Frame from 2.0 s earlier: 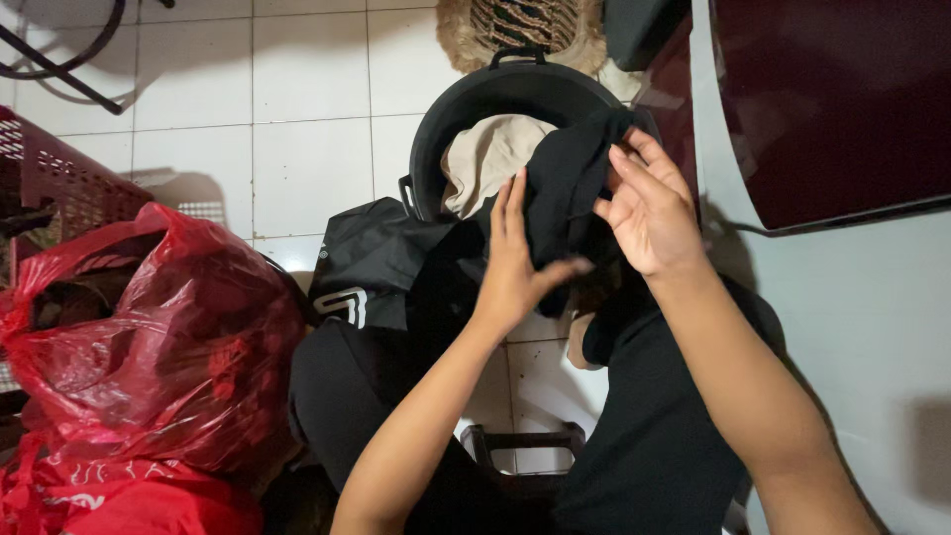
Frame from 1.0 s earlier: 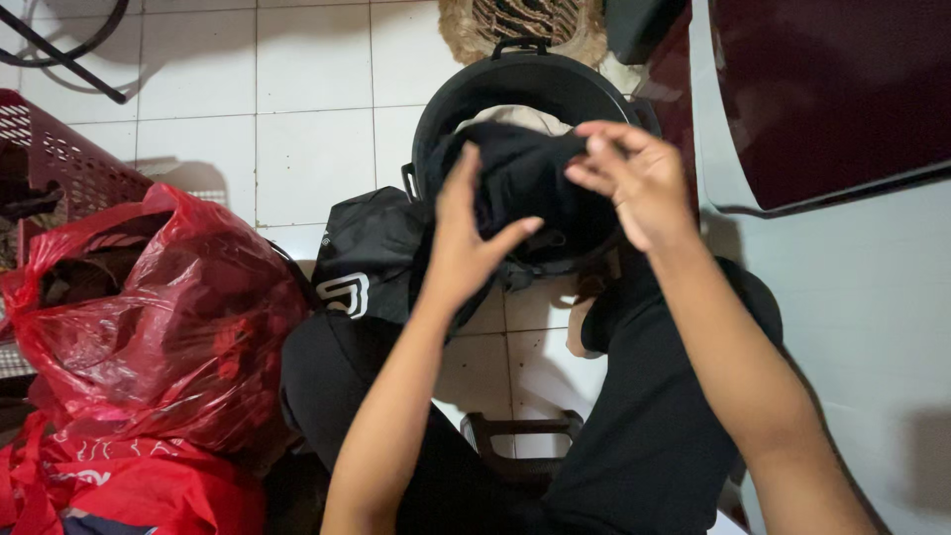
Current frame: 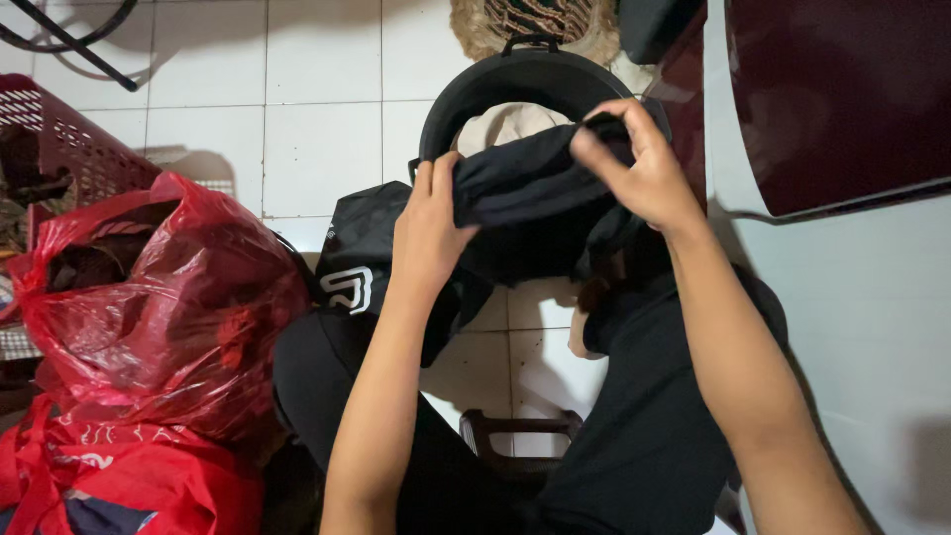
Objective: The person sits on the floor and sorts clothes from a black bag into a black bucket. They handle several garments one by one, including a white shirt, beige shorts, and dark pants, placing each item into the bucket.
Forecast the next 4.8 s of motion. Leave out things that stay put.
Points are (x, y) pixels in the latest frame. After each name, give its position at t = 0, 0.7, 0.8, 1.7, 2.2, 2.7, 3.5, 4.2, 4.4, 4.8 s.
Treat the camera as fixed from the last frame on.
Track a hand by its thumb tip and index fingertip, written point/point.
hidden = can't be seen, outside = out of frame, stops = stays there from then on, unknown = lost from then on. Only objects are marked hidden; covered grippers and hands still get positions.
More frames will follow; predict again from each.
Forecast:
black T-shirt with white lettering: (532, 201) (535, 223) (529, 221) (530, 212) (526, 201) (545, 206) (518, 219) (502, 210) (563, 190) (579, 185)
left hand: (475, 225)/(457, 162) (465, 214)/(484, 157) (474, 216)/(498, 169) (497, 231)/(501, 163) (504, 193)/(446, 133) (535, 207)/(533, 178) (549, 233)/(527, 175) (412, 166)/(404, 155) (464, 179)/(424, 147) (590, 238)/(561, 202)
right hand: (579, 145)/(590, 119) (553, 240)/(543, 186) (567, 223)/(542, 173) (578, 193)/(604, 147) (567, 174)/(574, 171) (575, 173)/(567, 184) (526, 196)/(531, 179) (567, 169)/(565, 168) (621, 117)/(635, 141) (642, 100)/(627, 133)

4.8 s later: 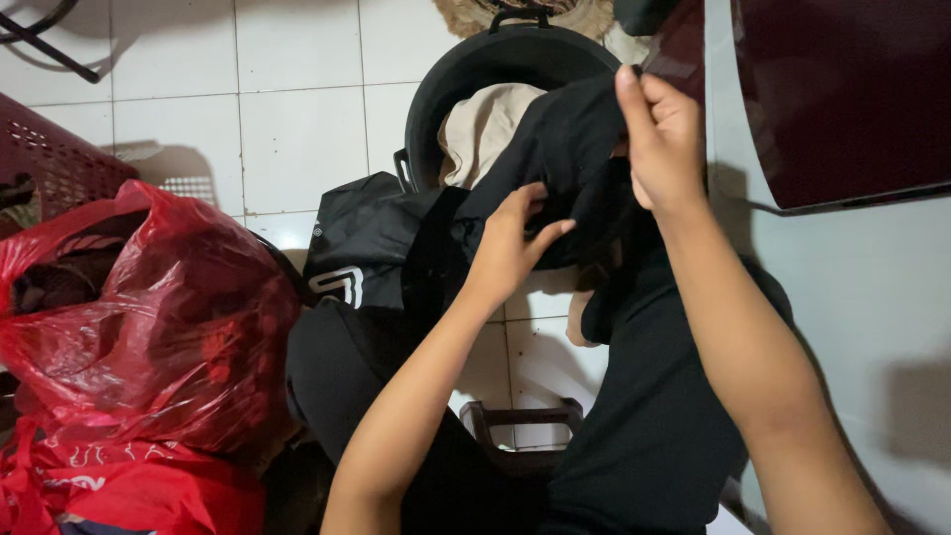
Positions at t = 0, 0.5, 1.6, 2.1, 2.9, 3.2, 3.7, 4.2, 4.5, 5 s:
black T-shirt with white lettering: (562, 166) (558, 151) (544, 154) (504, 213) (514, 193) (503, 201) (468, 207) (526, 200) (538, 194) (499, 204)
left hand: (573, 222)/(543, 184) (558, 193)/(534, 160) (508, 206)/(468, 164) (487, 166)/(491, 154) (444, 156)/(438, 137) (442, 152)/(435, 144) (423, 140)/(436, 148) (527, 190)/(500, 168) (520, 174)/(510, 171) (481, 159)/(487, 166)
right hand: (626, 75)/(611, 110) (641, 96)/(622, 113) (616, 87)/(618, 68) (524, 207)/(530, 183) (574, 129)/(575, 118) (541, 158)/(544, 119) (515, 194)/(498, 159) (563, 136)/(565, 141) (567, 119)/(569, 132) (519, 211)/(516, 177)

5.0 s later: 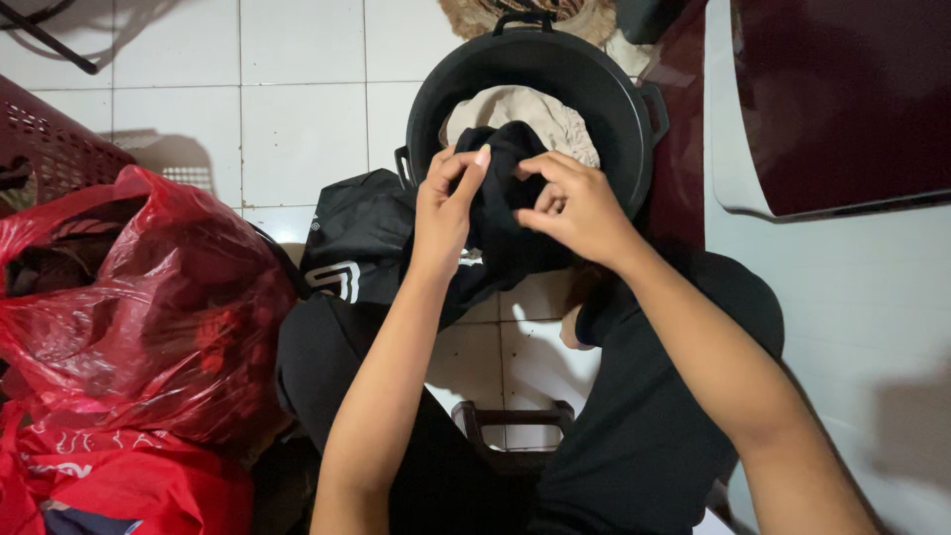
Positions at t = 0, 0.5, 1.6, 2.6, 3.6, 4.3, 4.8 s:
black T-shirt with white lettering: (502, 205) (516, 182) (524, 218) (553, 160) (549, 158) (591, 146) (561, 156)
left hand: (485, 160)/(491, 166) (453, 148)/(447, 142) (456, 152)/(466, 135) (423, 173)/(425, 126) (504, 182)/(489, 127) (407, 158)/(436, 151) (387, 178)/(415, 175)
right hand: (522, 213)/(520, 178) (614, 101)/(612, 91) (556, 182)/(534, 161) (663, 125)/(666, 81) (566, 186)/(588, 97) (673, 77)/(687, 33) (642, 95)/(664, 53)

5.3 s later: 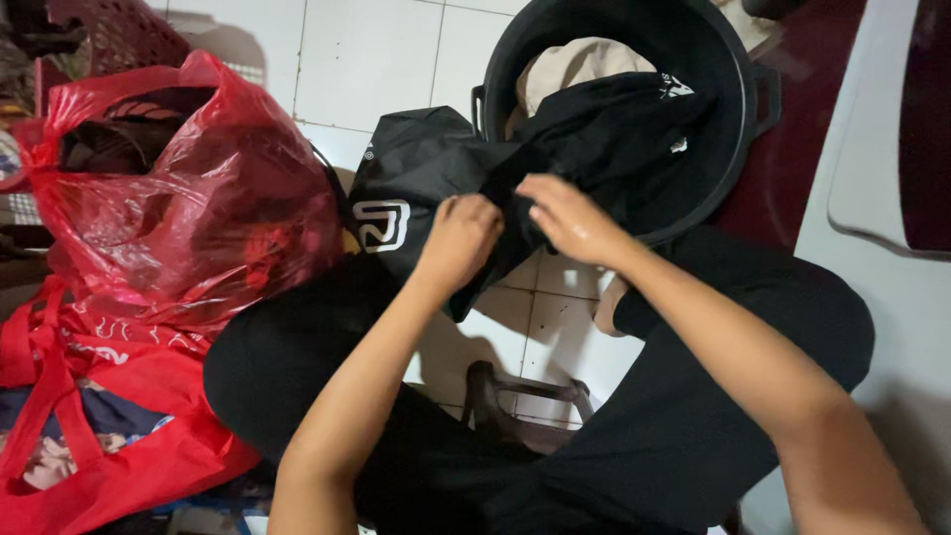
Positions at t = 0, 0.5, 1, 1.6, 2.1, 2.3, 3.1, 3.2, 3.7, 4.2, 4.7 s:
dark grey T-shirt with green-gold print: hidden (469, 221) (475, 212) (504, 184) (639, 161) (669, 137) (560, 173) (559, 175) (576, 192) (588, 165) (507, 174)
black bag with white logo: (428, 196) (429, 211) (427, 203) (403, 219) (375, 238) stops
left hand: (498, 231)/(497, 218) (386, 221)/(382, 188) (403, 225)/(411, 192) (433, 234)/(428, 168) (513, 241)/(484, 156) (514, 192)/(509, 169) (534, 192)/(515, 125) (552, 235)/(536, 134) (486, 131)/(487, 144) (526, 220)/(491, 106) (472, 128)/(460, 101)
right hand: (531, 210)/(519, 188) (512, 223)/(509, 182) (494, 245)/(492, 227) (564, 160)/(554, 143) (768, 101)/(784, 94) (871, 63)/(882, 48) (609, 144)/(610, 127) (619, 137)/(615, 130) (626, 151)/(638, 115) (668, 103)/(658, 89) (529, 193)/(534, 132)

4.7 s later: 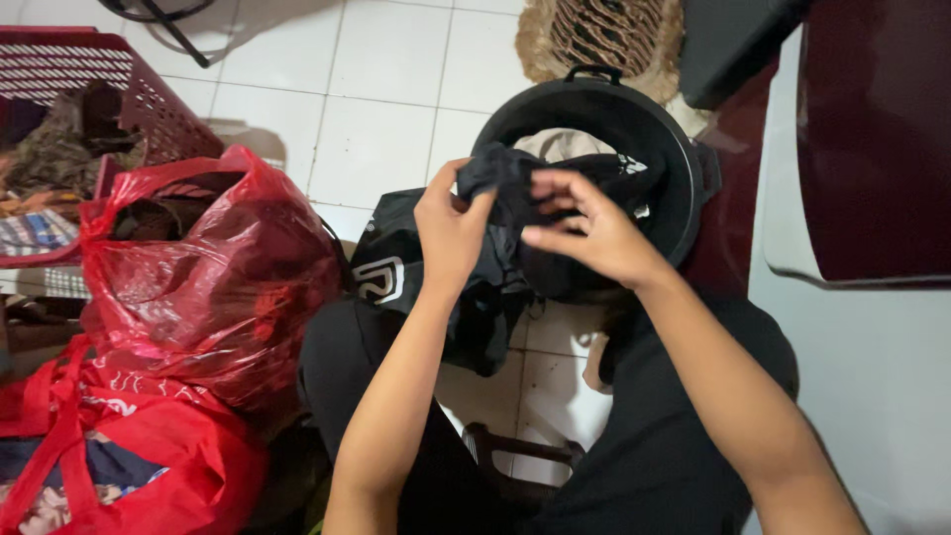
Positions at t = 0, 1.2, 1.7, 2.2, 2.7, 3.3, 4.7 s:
dark grey T-shirt with green-gold print: (517, 223) (510, 241) (552, 223) (538, 227) (524, 255) (542, 247) (515, 247)
left hand: (488, 188)/(477, 167) (526, 269)/(516, 198) (531, 266)/(503, 203) (511, 247)/(508, 185) (484, 225)/(490, 175) (495, 249)/(493, 208) (471, 259)/(462, 225)
right hand: (536, 238)/(538, 189) (526, 255)/(530, 236) (598, 187)/(585, 159) (591, 204)/(568, 151) (544, 279)/(551, 220) (582, 245)/(576, 209) (550, 218)/(537, 213)

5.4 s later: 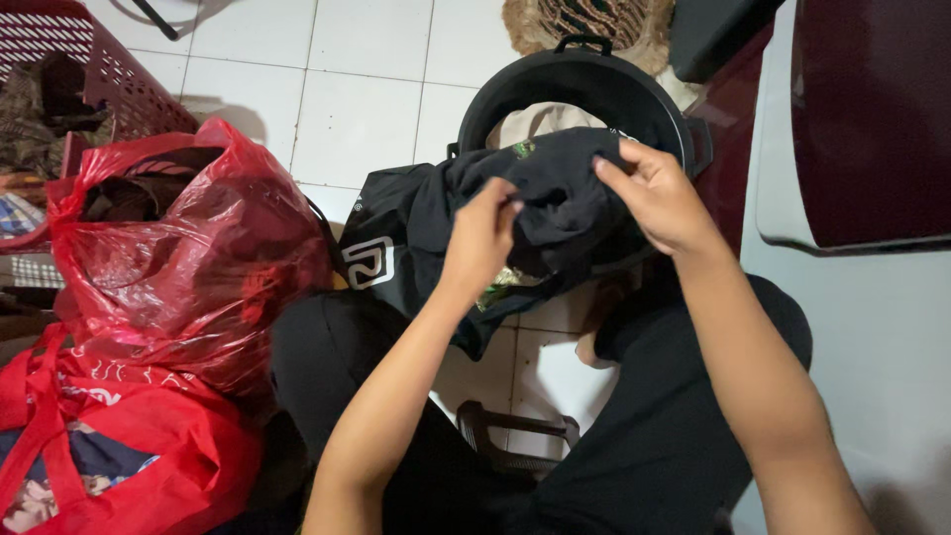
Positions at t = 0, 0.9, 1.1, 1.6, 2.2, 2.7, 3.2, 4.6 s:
dark grey T-shirt with green-gold print: (528, 208) (519, 228) (515, 233) (519, 235) (527, 219) (512, 213) (519, 213) (483, 214)
left hand: (518, 203)/(509, 190) (484, 168)/(497, 181) (517, 187)/(524, 205) (493, 173)/(511, 184) (537, 190)/(524, 192) (573, 223)/(540, 171) (561, 224)/(566, 199) (376, 112)/(390, 125)
right hand: (587, 168)/(577, 154) (570, 216)/(575, 187) (543, 228)/(547, 197) (540, 224)/(540, 209) (579, 178)/(581, 179) (588, 178)/(586, 186) (616, 145)/(610, 144) (571, 201)/(594, 161)

